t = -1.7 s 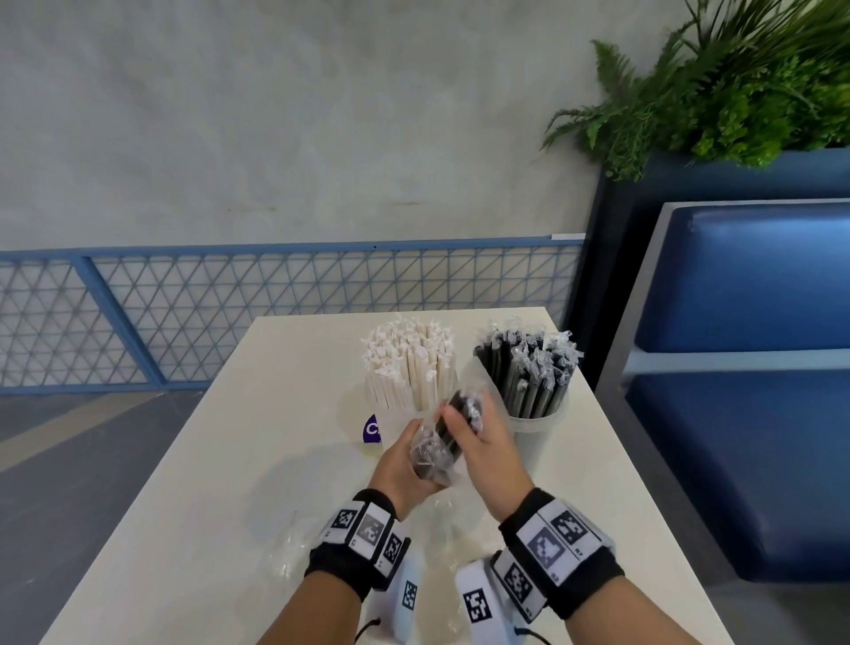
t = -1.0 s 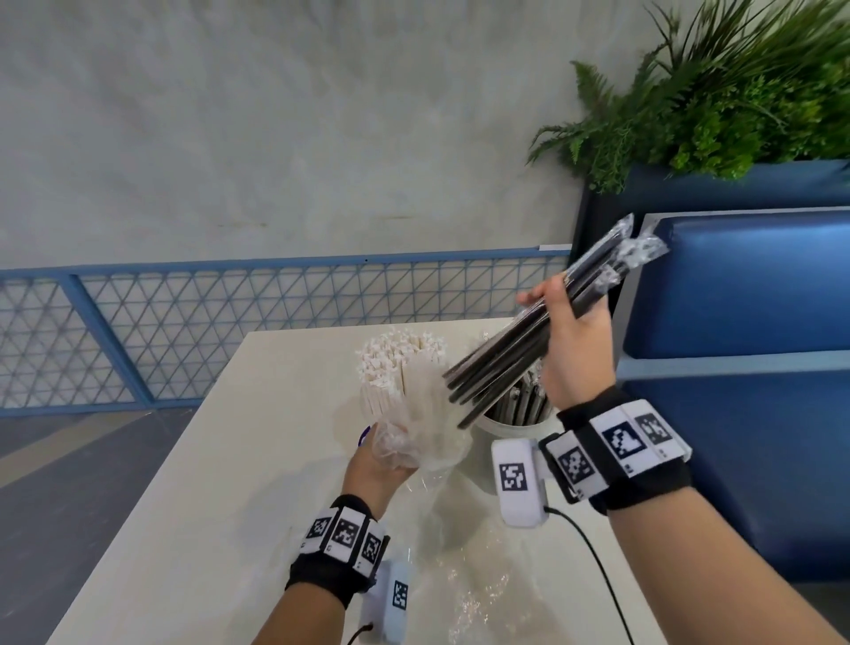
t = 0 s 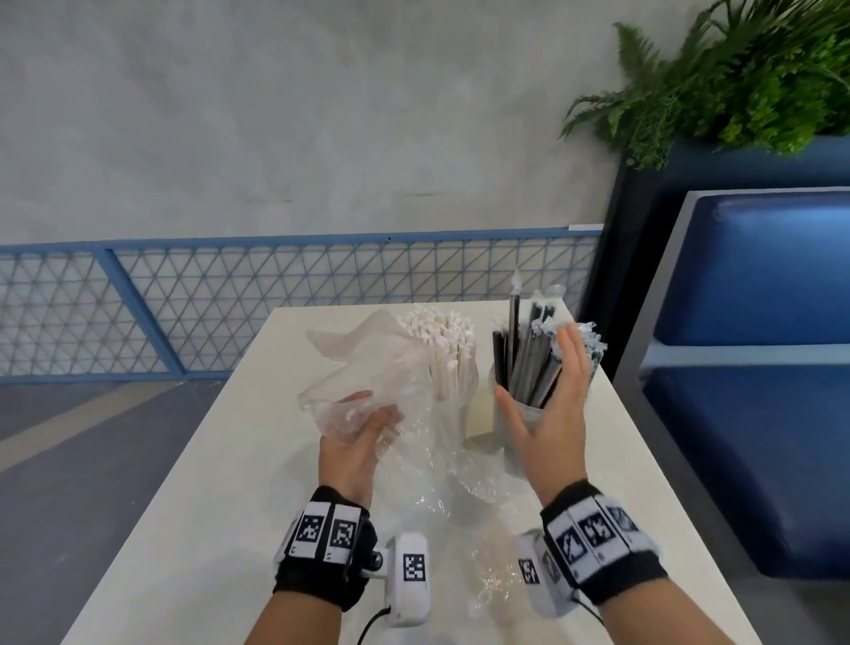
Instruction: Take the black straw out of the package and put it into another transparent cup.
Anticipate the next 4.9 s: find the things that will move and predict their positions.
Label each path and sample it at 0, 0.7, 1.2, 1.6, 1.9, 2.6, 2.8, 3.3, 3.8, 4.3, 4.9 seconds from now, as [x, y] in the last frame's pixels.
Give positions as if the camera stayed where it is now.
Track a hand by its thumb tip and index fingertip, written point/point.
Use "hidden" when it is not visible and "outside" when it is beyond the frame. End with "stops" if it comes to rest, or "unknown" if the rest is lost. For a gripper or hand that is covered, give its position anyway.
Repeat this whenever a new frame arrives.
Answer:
clear plastic wrapper: [385, 399] [429, 478] [438, 523] [432, 559] [434, 544] [438, 545] [433, 542] [436, 541] [512, 504] stops
left hand: [401, 410]/[378, 395] [404, 440]/[382, 417] [339, 481]/[337, 502] [396, 493]/[378, 498] [363, 464]/[354, 480] [444, 586]/[415, 504] [421, 581]/[382, 495] [390, 570]/[347, 491] [544, 431]/[488, 344] [559, 406]/[518, 336] [554, 318]/[549, 264]
right hand: [500, 386]/[555, 333] [498, 449]/[499, 440] [510, 466]/[528, 452] [456, 619]/[453, 533] [462, 615]/[459, 542] [460, 599]/[463, 533] [476, 598]/[472, 531] [499, 606]/[511, 518] [541, 412]/[605, 362] [519, 377]/[565, 318] [563, 326]/[572, 300]

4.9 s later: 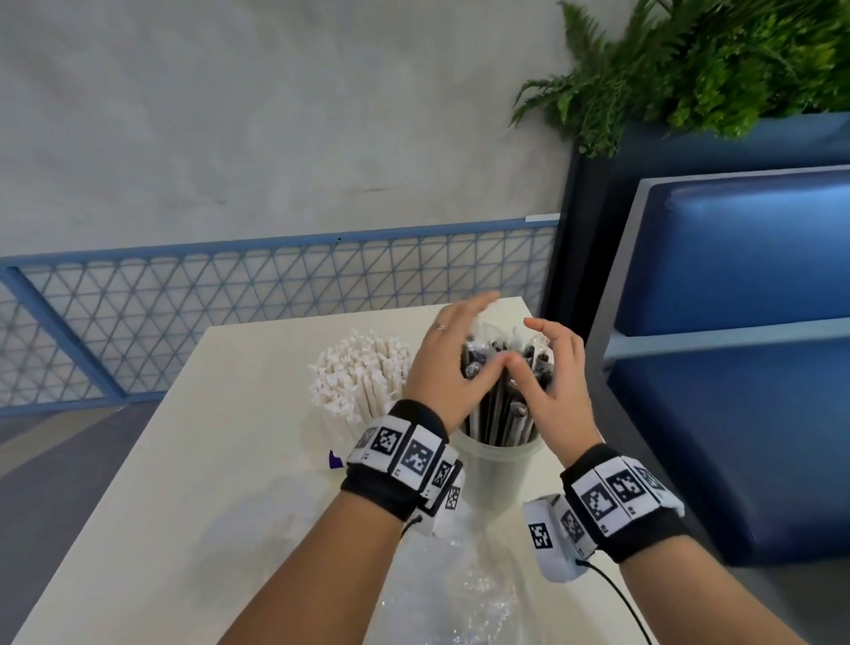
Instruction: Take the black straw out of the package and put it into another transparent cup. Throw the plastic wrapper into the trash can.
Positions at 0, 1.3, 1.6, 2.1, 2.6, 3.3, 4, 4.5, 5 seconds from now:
clear plastic wrapper: [458, 592] [458, 592] [458, 592] [389, 627] [336, 627] [295, 557] [283, 624] [265, 586] hidden
left hand: [505, 347]/[494, 285] [490, 369]/[468, 331] [400, 507]/[403, 488] [382, 619]/[386, 557] [292, 590]/[190, 569] [300, 560]/[294, 551] [228, 573]/[241, 567] [257, 573]/[226, 553] unknown
right hand: [515, 357]/[524, 322] [509, 377]/[531, 335] [470, 464]/[466, 441] [409, 606]/[402, 539] [396, 561]/[399, 576] [348, 512]/[343, 507] [357, 514]/[332, 516] [319, 518]/[335, 478] unknown

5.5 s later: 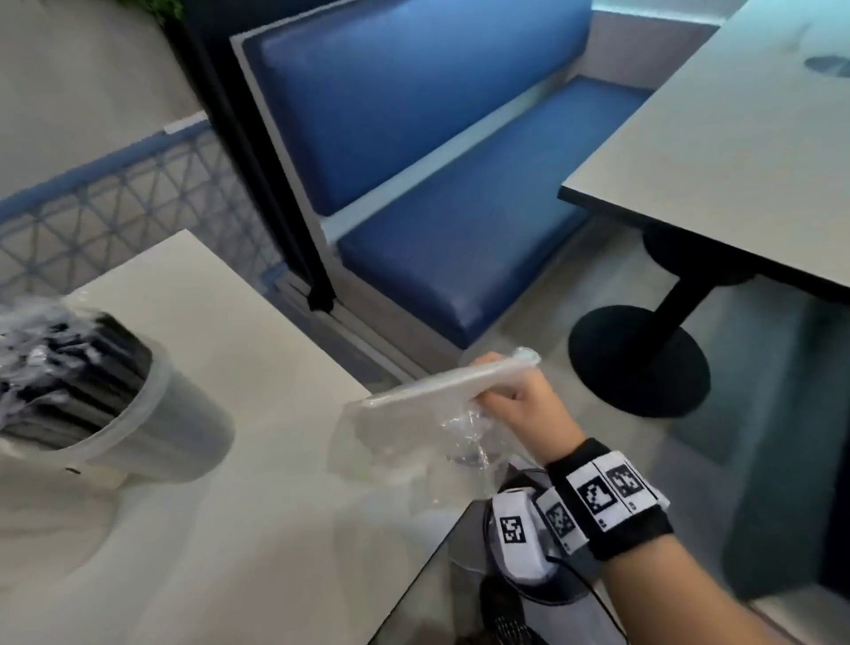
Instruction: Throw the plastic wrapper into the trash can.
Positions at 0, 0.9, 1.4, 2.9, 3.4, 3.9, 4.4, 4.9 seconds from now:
transparent cup of black straws: [133, 412] [133, 412] [133, 412] [133, 412] [133, 412] [133, 412] [119, 432] outside
transparent cup of white straws: [46, 519] [46, 519] [46, 519] [46, 519] [46, 519] [46, 519] outside outside

